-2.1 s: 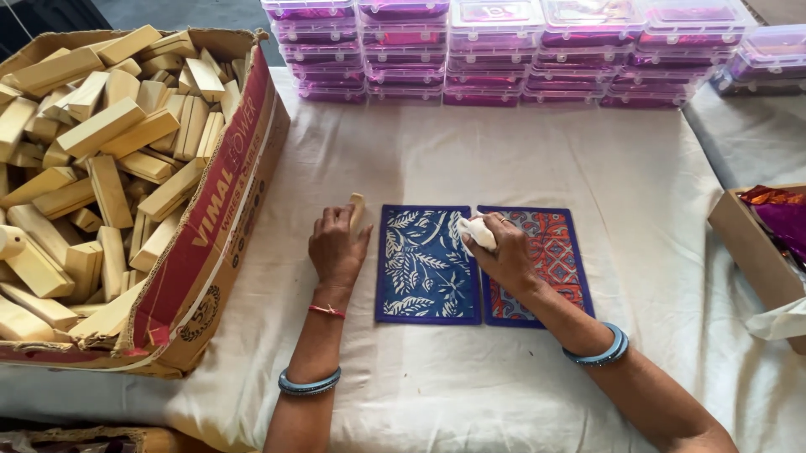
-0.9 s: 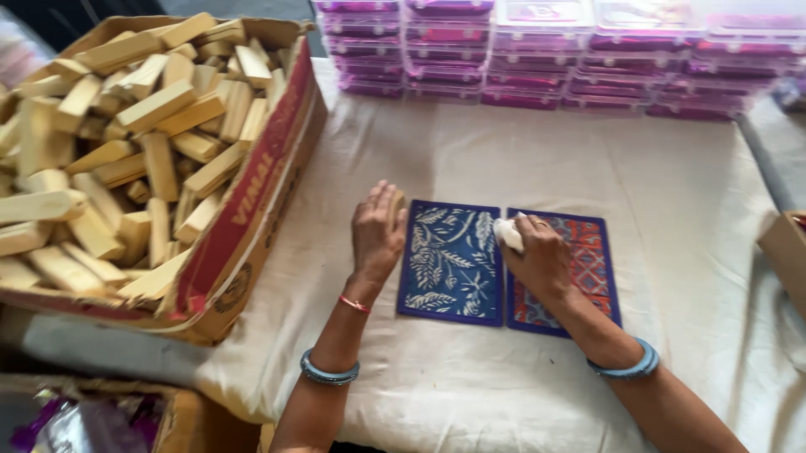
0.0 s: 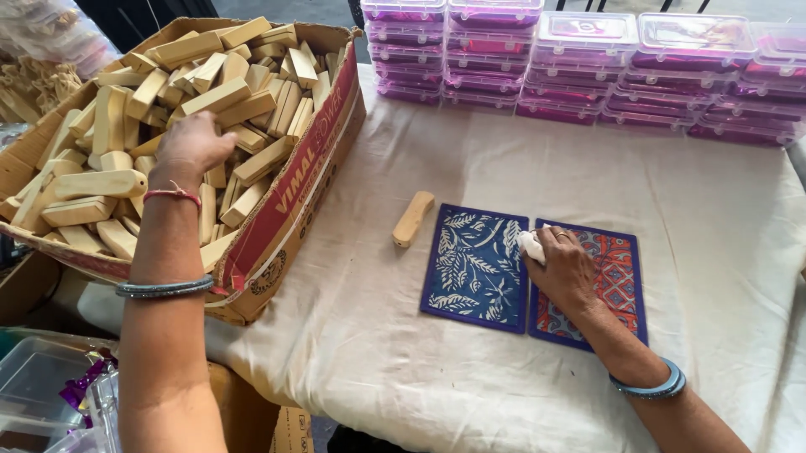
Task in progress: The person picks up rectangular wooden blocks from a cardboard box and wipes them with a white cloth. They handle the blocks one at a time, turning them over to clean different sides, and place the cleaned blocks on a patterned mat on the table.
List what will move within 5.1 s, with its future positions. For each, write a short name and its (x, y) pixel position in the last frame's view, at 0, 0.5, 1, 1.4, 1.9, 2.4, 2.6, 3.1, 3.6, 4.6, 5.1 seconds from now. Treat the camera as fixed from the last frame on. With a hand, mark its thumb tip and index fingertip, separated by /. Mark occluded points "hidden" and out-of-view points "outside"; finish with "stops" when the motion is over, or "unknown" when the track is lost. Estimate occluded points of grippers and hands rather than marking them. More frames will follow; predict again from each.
crumpled white cloth: (531, 247) (532, 246) (534, 246) (550, 232) (580, 223) (529, 247) (564, 234) (542, 245) (587, 232) (562, 237) (587, 233)
rectangular grooved wooden block: (215, 99) (219, 101) (229, 86) (445, 128) (544, 246) (546, 246) (537, 253) (551, 244) (548, 258) (540, 255) (548, 253)
left hand: (233, 133)/(212, 119) (208, 130)/(188, 98) (230, 100)/(212, 85) (431, 158)/(420, 120) (524, 269)/(533, 233) (520, 268)/(520, 250) (530, 271)/(521, 251) (530, 272)/(523, 252) (533, 258)/(523, 257) (536, 275)/(526, 258) (533, 274)/(520, 263)
right hand: (523, 251)/(538, 232) (524, 252)/(537, 235) (528, 250)/(537, 233) (537, 238)/(552, 225) (573, 217)/(585, 213) (524, 254)/(533, 232) (558, 243)/(560, 223) (536, 259)/(537, 235) (578, 229)/(589, 221) (557, 254)/(561, 224) (578, 245)/(582, 222)

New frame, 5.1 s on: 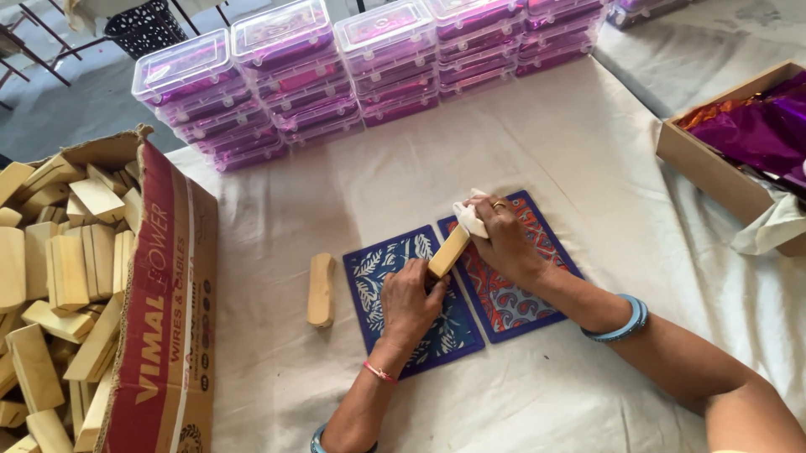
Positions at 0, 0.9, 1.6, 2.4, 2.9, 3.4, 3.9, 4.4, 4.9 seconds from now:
crumpled white cloth: (471, 216) (469, 224) (432, 282) (452, 240) (469, 224) (454, 232) (442, 257) (457, 227) (450, 232)
rectangular grooved wooden block: (450, 250) (439, 247) (445, 247) (438, 258) (433, 247) (439, 253) (431, 236) (427, 247) (427, 253)
left hand: (447, 280)/(430, 275) (447, 266)/(425, 280) (437, 283)/(422, 268) (443, 283)/(422, 271) (431, 263)/(415, 253) (447, 281)/(426, 250) (429, 275)/(414, 231) (419, 270)/(410, 237) (422, 269)/(419, 247)
right hand: (470, 231)/(462, 209) (461, 227)/(464, 209) (443, 288)/(426, 267) (457, 260)/(442, 245) (463, 231)/(461, 211) (459, 251)/(443, 223) (446, 274)/(428, 254) (451, 238)/(447, 217) (450, 245)/(443, 222)

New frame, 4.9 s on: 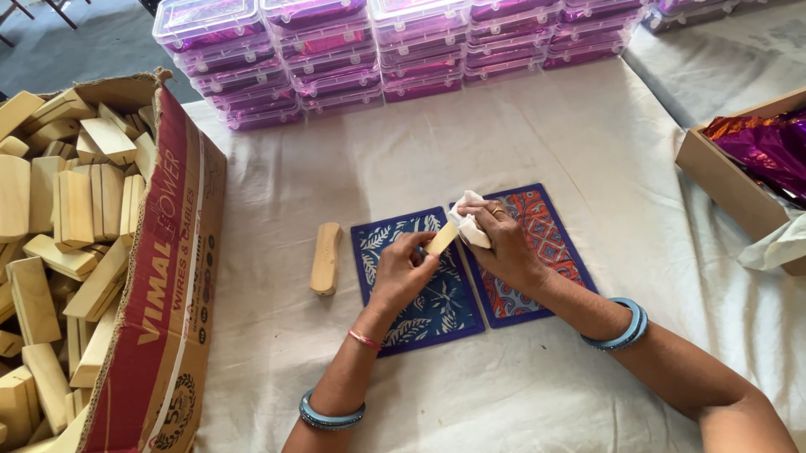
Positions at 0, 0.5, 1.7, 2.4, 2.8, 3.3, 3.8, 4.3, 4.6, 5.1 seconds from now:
crumpled white cloth: (469, 220) (441, 272) (452, 246) (455, 262) (473, 252) (453, 249) (477, 226) (477, 228) (458, 237) (470, 230)
rectangular grooved wooden block: (442, 239) (451, 229) (437, 246) (434, 247) (432, 243) (433, 246) (438, 245) (436, 242) (431, 241) (416, 232)
left hand: (435, 254)/(434, 232) (433, 264)/(430, 246) (446, 252)/(438, 230) (433, 257)/(439, 226) (444, 248)/(437, 224) (440, 251)/(437, 227) (444, 251)/(439, 226) (447, 248)/(438, 224) (442, 249)/(437, 225) (433, 234)/(417, 217)
right hand: (467, 233)/(462, 209) (449, 278)/(434, 253) (461, 262)/(451, 240) (454, 286)/(436, 268) (463, 272)/(459, 257) (454, 272)/(433, 245) (473, 246)/(463, 220) (472, 248)/(460, 227) (458, 267)/(433, 242) (462, 246)/(451, 214)

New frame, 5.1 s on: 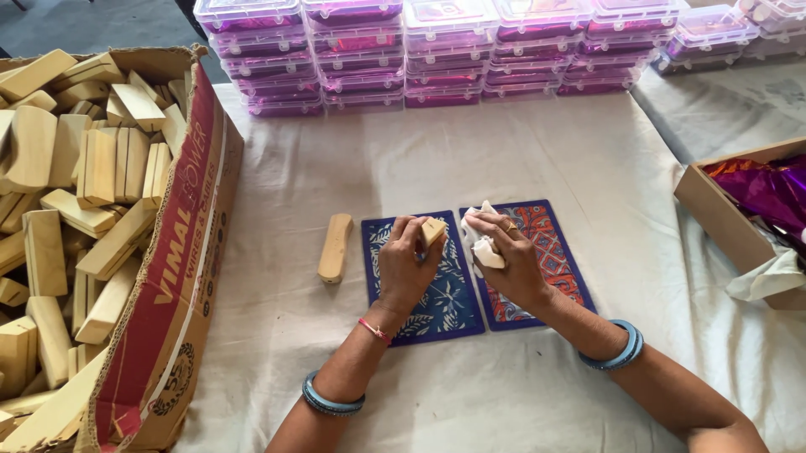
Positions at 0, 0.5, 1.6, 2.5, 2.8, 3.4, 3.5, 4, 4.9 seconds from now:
crumpled white cloth: (482, 237) (467, 246) (500, 232) (456, 262) (446, 280) (480, 232) (465, 240) (451, 262) (492, 226)
rectangular grooved wooden block: (429, 233) (440, 247) (449, 249) (440, 245) (438, 243) (441, 248) (440, 250) (439, 248) (448, 260)
left hand: (445, 236)/(432, 218) (448, 254)/(448, 228) (439, 231)/(457, 241) (424, 225)/(448, 223) (418, 224)/(443, 225) (434, 230)/(450, 229) (435, 231)/(451, 230) (428, 232)/(445, 228) (455, 245)/(467, 248)
right hand: (472, 251)/(466, 219) (466, 274)/(445, 238) (485, 237)/(485, 217) (458, 289)/(439, 247) (447, 299)/(425, 283) (471, 236)/(477, 213) (456, 253)/(462, 219) (452, 288)/(432, 258) (477, 238)/(476, 214)

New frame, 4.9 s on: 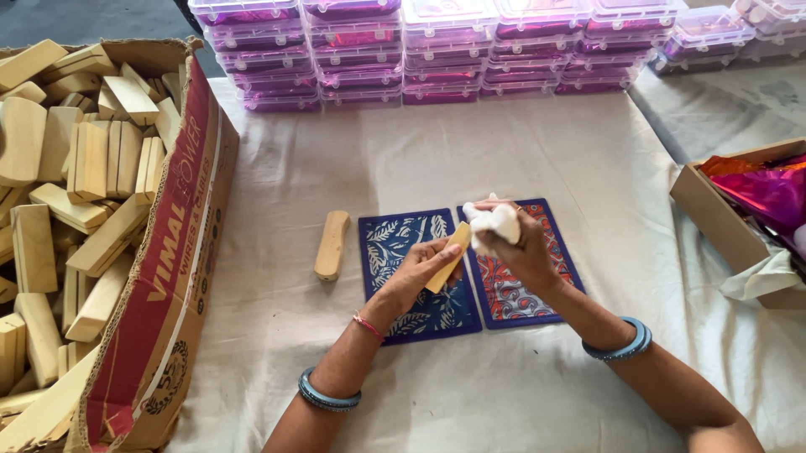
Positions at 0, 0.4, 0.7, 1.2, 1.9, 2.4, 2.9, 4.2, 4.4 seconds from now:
crumpled white cloth: (492, 224) (489, 236) (497, 232) (437, 291) (438, 304) (481, 242) (483, 244) (478, 244) (462, 253)
rectangular grooved wooden block: (447, 258) (445, 260) (441, 251) (432, 243) (435, 248) (442, 268) (441, 257) (435, 250) (434, 253)
left hand: (455, 243)/(466, 246) (446, 236)/(458, 263) (433, 228)/(451, 248) (424, 226)/(443, 232) (424, 226)/(446, 239) (446, 236)/(461, 257) (438, 232)/(454, 244) (421, 222)/(439, 218) (430, 228)/(444, 224)
right hand: (477, 236)/(476, 211) (472, 243)/(474, 227) (474, 243)/(479, 226) (439, 310)/(422, 292) (437, 317)/(419, 298) (457, 260)/(459, 230) (463, 246)/(474, 238) (459, 260)/(463, 229) (455, 270)/(449, 237)

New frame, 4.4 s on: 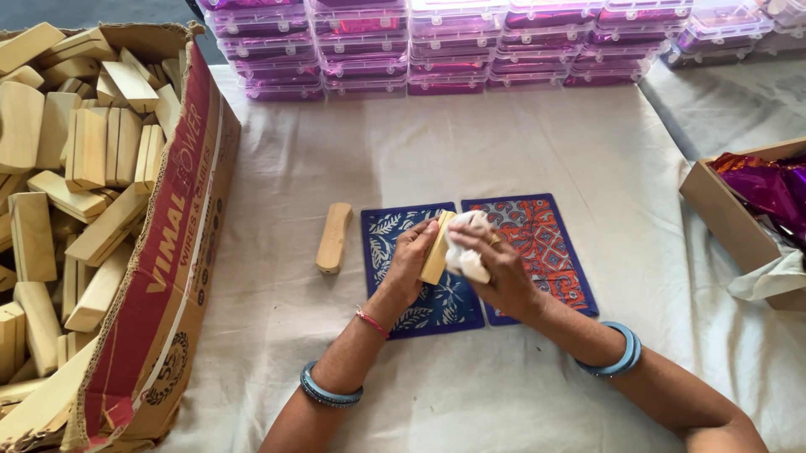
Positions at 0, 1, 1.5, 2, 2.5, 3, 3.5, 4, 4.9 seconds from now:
crumpled white cloth: (467, 248) (486, 243) (455, 279) (450, 272) (496, 223) (462, 256) (462, 253) (493, 227) (506, 224)
rectangular grooved wooden block: (438, 248) (435, 238) (424, 232) (433, 246) (436, 254) (438, 264) (442, 250) (451, 255) (454, 257)
left hand: (435, 223)/(449, 218) (423, 216)/(420, 212) (406, 212)/(406, 210) (409, 212)/(442, 205) (435, 219)/(453, 222) (435, 220)/(454, 214) (426, 216)/(459, 212) (456, 234)/(472, 247) (453, 233)/(471, 221)
right hand: (460, 265)/(454, 232) (468, 255)/(474, 228) (456, 300)/(438, 281) (450, 301)/(428, 273) (483, 231)/(484, 204) (451, 277)/(448, 244) (454, 280)/(442, 247) (475, 237)/(478, 212) (483, 224)/(492, 211)

